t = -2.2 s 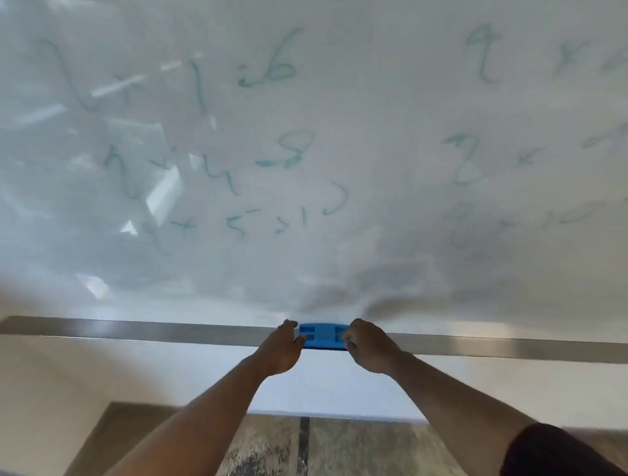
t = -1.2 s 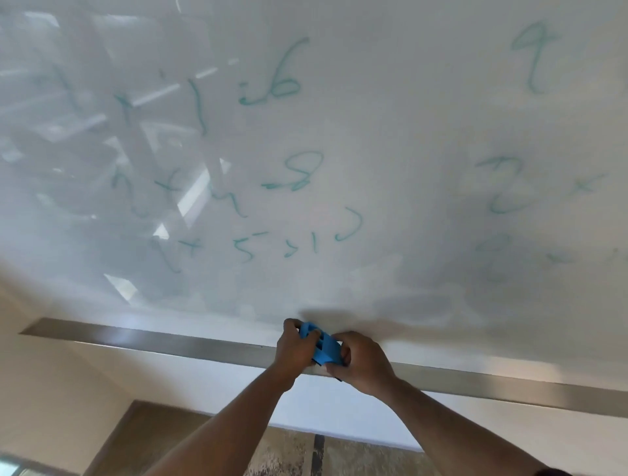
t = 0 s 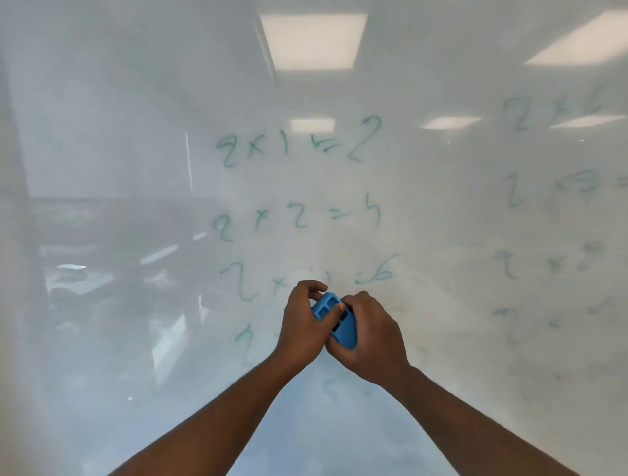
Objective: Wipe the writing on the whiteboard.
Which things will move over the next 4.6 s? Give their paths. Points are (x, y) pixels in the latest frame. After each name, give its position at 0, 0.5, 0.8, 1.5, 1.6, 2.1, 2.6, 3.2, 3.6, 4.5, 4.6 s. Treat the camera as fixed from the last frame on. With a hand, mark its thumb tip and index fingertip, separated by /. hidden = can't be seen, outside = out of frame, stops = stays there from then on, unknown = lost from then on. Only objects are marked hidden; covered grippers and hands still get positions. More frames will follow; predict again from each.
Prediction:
blue whiteboard eraser: (342, 328) (316, 237) (283, 178) (245, 138) (229, 157) (290, 115) (262, 163) (365, 126) (384, 118) (304, 223) (317, 213)
left hand: (340, 304)/(324, 287) (268, 223)/(261, 217) (201, 189)/(201, 172) (188, 183)/(179, 146) (189, 183)/(179, 146) (185, 183)/(177, 148) (184, 187)/(176, 151) (212, 194)/(205, 157) (212, 195)/(206, 160) (211, 197)/(205, 163) (206, 203)/(195, 167)
right hand: (325, 334)/(342, 307) (294, 235)/(318, 213) (263, 180)/(289, 158) (221, 148)/(245, 129) (214, 160)/(234, 137) (260, 121)/(288, 113) (250, 166)/(269, 146) (338, 125)/(368, 117) (360, 116)/(391, 110) (304, 221)/(315, 193) (309, 218)/(318, 187)

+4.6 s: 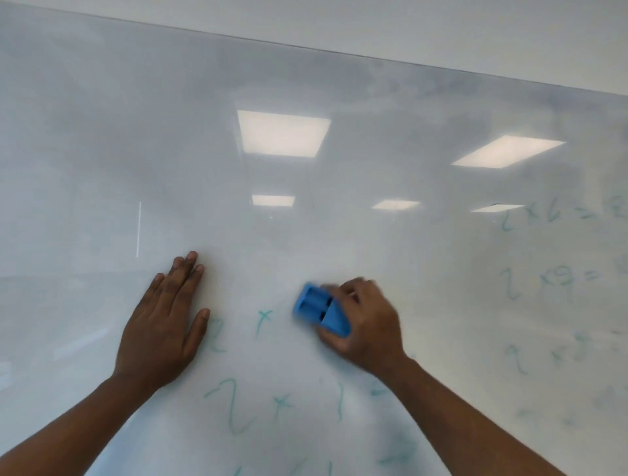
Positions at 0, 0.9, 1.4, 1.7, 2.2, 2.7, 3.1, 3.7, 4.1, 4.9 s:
blue whiteboard eraser: (330, 315) (258, 294) (257, 291) (223, 390) (250, 458) (288, 434) (389, 296) (386, 332) (438, 348) outside
left hand: (199, 307)/(190, 263) (153, 362)/(143, 313) (139, 381)/(134, 336) (138, 385)/(135, 337) (143, 394)/(138, 343) (224, 356)/(219, 313) (262, 362)/(251, 320) (275, 388)/(259, 344) (253, 403)/(241, 354) (192, 435)/(198, 390)
right hand: (321, 320)/(331, 286) (239, 304)/(266, 275) (239, 293)/(268, 267) (226, 364)/(238, 325) (251, 453)/(238, 413) (295, 426)/(288, 388) (365, 315)/(387, 287) (375, 355)/(386, 322) (405, 357)/(432, 340) outside

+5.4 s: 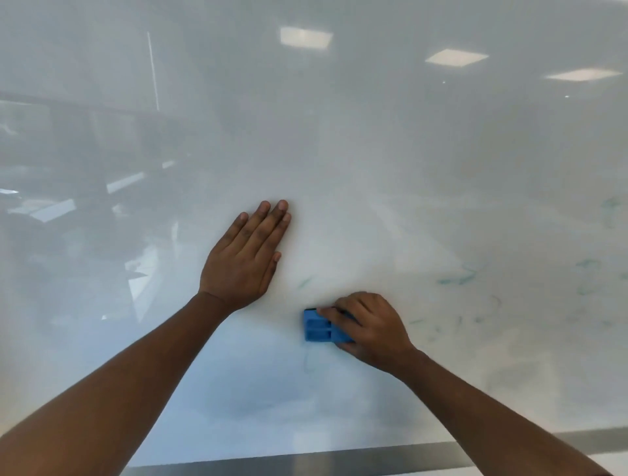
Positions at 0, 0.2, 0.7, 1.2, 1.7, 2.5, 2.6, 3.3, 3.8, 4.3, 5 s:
blue whiteboard eraser: (332, 327) (326, 259) (318, 276) (323, 300) (453, 246) (390, 343) (388, 364) (498, 295) (481, 313) (436, 334) (529, 274)
left hand: (271, 246)/(278, 210) (270, 241)/(276, 205) (256, 260)/(262, 224) (259, 273)/(259, 238) (293, 260)/(299, 220) (373, 266)/(398, 233) (377, 267)/(401, 234) (378, 268)/(403, 237) (397, 266)/(424, 236) (397, 266)/(425, 239) (442, 254)/(459, 216)
right hand: (337, 320)/(325, 299) (322, 262)/(336, 230) (310, 291)/(316, 262) (325, 305)/(328, 275) (430, 247)/(464, 230) (393, 356)/(397, 328) (392, 368)/(383, 341) (493, 299)/(521, 284) (470, 323)/(494, 299) (437, 346)/(442, 311) (513, 280)/(538, 259)

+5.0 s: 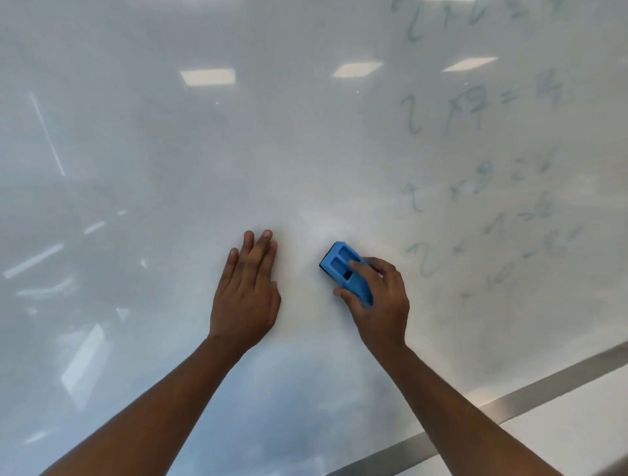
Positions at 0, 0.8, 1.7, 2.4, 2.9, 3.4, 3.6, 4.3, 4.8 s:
blue whiteboard eraser: (351, 276) (422, 123) (417, 10) outside outside (507, 7) outside (548, 55) (451, 141)
left hand: (262, 278)/(262, 238) (314, 144)/(304, 92) (312, 144)/(304, 96) (316, 141)/(304, 96) (431, 104)/(426, 59) (434, 106)/(433, 58) (432, 107)/(431, 59) (429, 118)/(423, 73) (414, 142)/(406, 97)
right hand: (338, 285)/(356, 259) (414, 133)/(432, 95) (370, 44)/outside (450, 20)/outside (495, 34)/outside (503, 30)/outside (570, 10)/outside (506, 88)/(542, 47) (450, 157)/(458, 121)

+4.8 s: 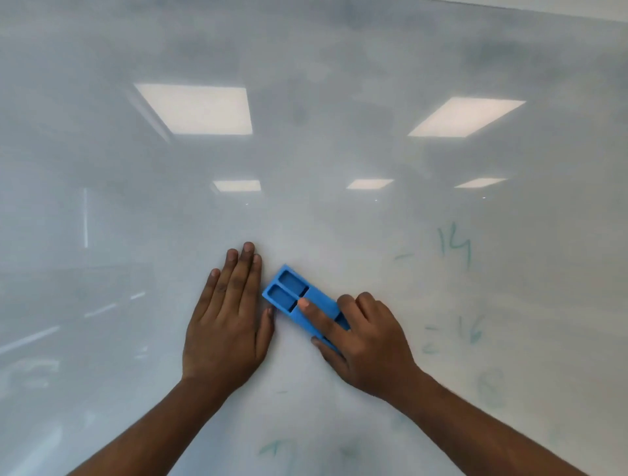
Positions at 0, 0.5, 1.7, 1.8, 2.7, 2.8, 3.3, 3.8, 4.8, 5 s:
blue whiteboard eraser: (310, 308) (411, 270) (408, 360) (424, 353) (298, 441) outside outside outside outside outside
left hand: (266, 306)/(251, 256) (286, 323)/(286, 277) (237, 378)/(228, 328) (237, 376)/(228, 328) (214, 407)/(208, 360) (215, 429)/(206, 379) (218, 448)/(208, 395) (242, 436)/(249, 385) (237, 457)/(238, 407) (236, 456)/(236, 405)
right hand: (318, 326)/(311, 287) (424, 282)/(447, 245) (403, 379)/(435, 344) (399, 372)/(443, 343) outside/(304, 453) outside outside outside outside outside

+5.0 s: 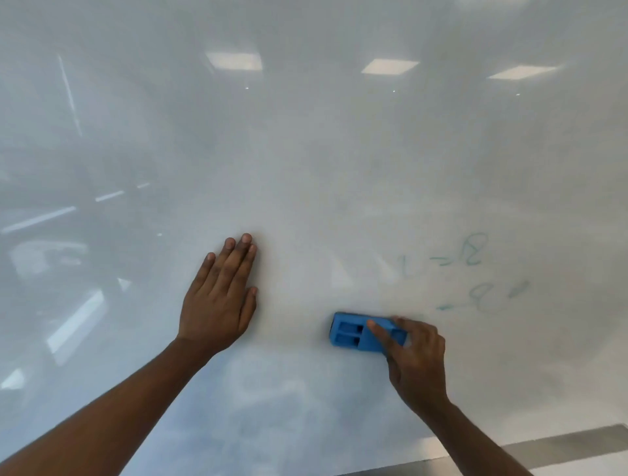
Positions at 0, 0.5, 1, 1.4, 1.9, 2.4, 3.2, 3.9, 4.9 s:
blue whiteboard eraser: (367, 334) (413, 293) (521, 267) (520, 254) (488, 282) (459, 292) (430, 323) (453, 188) outside
left hand: (247, 282)/(245, 243) (300, 260)/(301, 222) (331, 274)/(334, 240) (333, 276)/(334, 241) (333, 278)/(333, 242) (341, 295)/(339, 256) (340, 299)/(343, 263) (257, 203)/(234, 149) (116, 47)/outside
right hand: (388, 344)/(371, 317) (429, 304)/(451, 274) (489, 279)/(536, 273) (490, 269)/(543, 260) (450, 304)/(492, 290) (453, 314)/(488, 291) (417, 346)/(451, 320) (414, 199)/(470, 184) outside

